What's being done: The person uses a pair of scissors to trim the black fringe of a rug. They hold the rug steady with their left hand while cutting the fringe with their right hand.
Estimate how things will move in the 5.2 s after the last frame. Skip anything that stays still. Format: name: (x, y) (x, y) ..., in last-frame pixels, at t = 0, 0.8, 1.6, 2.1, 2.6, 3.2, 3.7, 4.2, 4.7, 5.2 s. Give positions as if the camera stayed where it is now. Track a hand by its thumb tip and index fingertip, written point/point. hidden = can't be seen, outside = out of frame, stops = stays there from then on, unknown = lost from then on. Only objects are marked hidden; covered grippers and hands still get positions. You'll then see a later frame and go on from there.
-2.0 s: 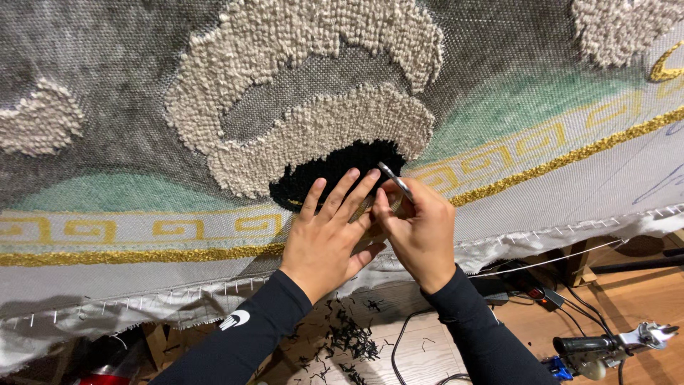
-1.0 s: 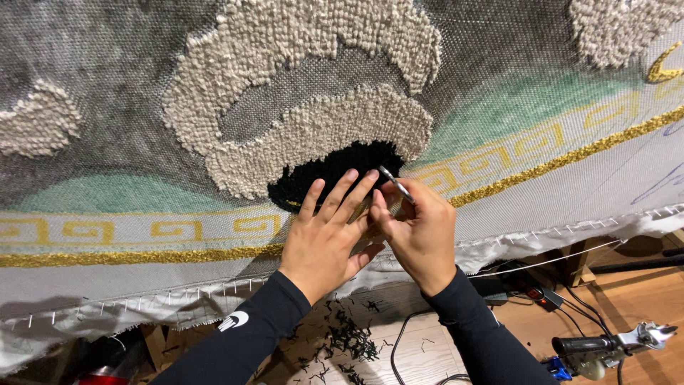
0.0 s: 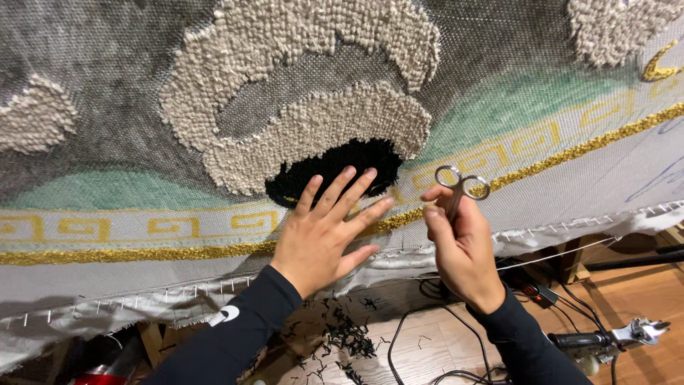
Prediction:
small metal scissors: (457, 195) (449, 216) (431, 219) (440, 228) (428, 231) (438, 229) (427, 229) (423, 230) (429, 228) (434, 231)
left hand: (378, 250)/(391, 198) (379, 250)/(384, 196) (377, 250)/(381, 198) (373, 247)/(378, 193) (373, 250)/(372, 196) stops
right hand: (431, 211)/(426, 200) (416, 213)/(415, 196) (400, 208)/(402, 195) (407, 212)/(409, 203) (394, 210)/(395, 200) (401, 211)/(405, 201) (392, 205)/(393, 198) (394, 207)/(392, 198) (395, 207)/(396, 201) (399, 210)/(400, 204)

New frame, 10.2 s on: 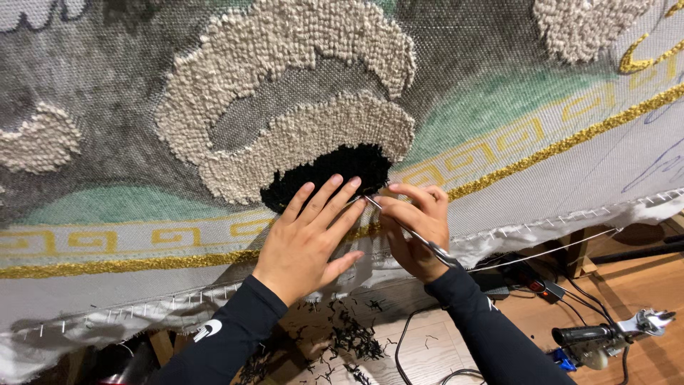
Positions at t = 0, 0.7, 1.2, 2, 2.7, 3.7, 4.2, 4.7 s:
small metal scissors: (418, 235) (427, 238) (419, 233) (419, 228) (433, 231) (424, 227) (419, 227) (418, 228)
left hand: (363, 256)/(360, 198) (363, 254)/(366, 198) (366, 228)/(374, 188) (371, 201)/(380, 163) (369, 200)/(373, 166) stops
right hand: (383, 212)/(383, 206) (392, 215)/(396, 212) (387, 209)/(386, 203) (387, 205)/(386, 198) (398, 209)/(396, 198) (390, 205)/(391, 199) stops

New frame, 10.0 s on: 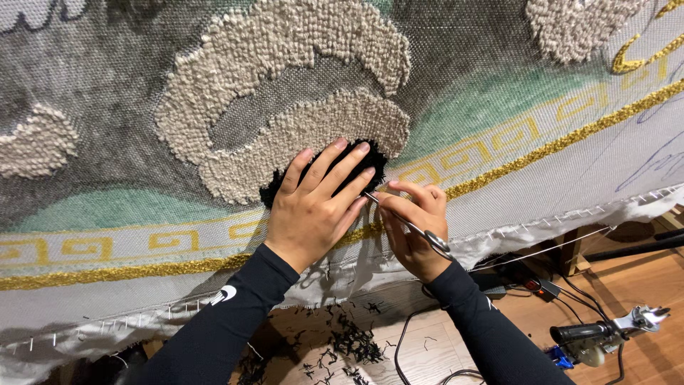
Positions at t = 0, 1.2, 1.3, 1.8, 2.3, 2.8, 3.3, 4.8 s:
small metal scissors: (415, 229) (427, 222) (424, 221) (429, 222) (415, 225) stops

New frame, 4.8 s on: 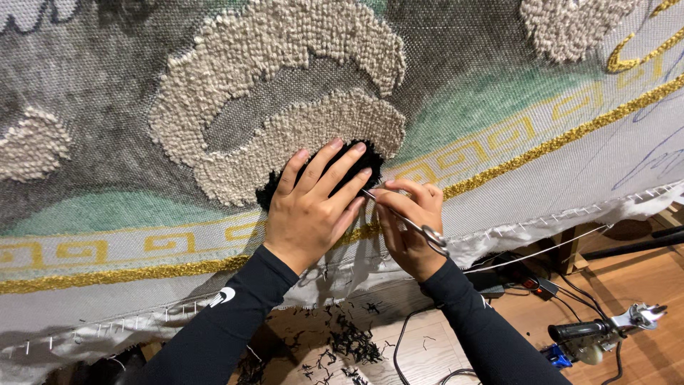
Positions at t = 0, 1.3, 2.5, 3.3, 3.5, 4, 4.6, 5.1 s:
small metal scissors: (413, 226) (420, 229) (435, 231) (429, 228) (425, 225) (429, 226) stops
right hand: (380, 205)/(378, 196) (382, 207)/(382, 200) (396, 208)/(400, 202) (391, 206)/(393, 198) (389, 201)/(391, 196) (390, 205)/(393, 200) stops

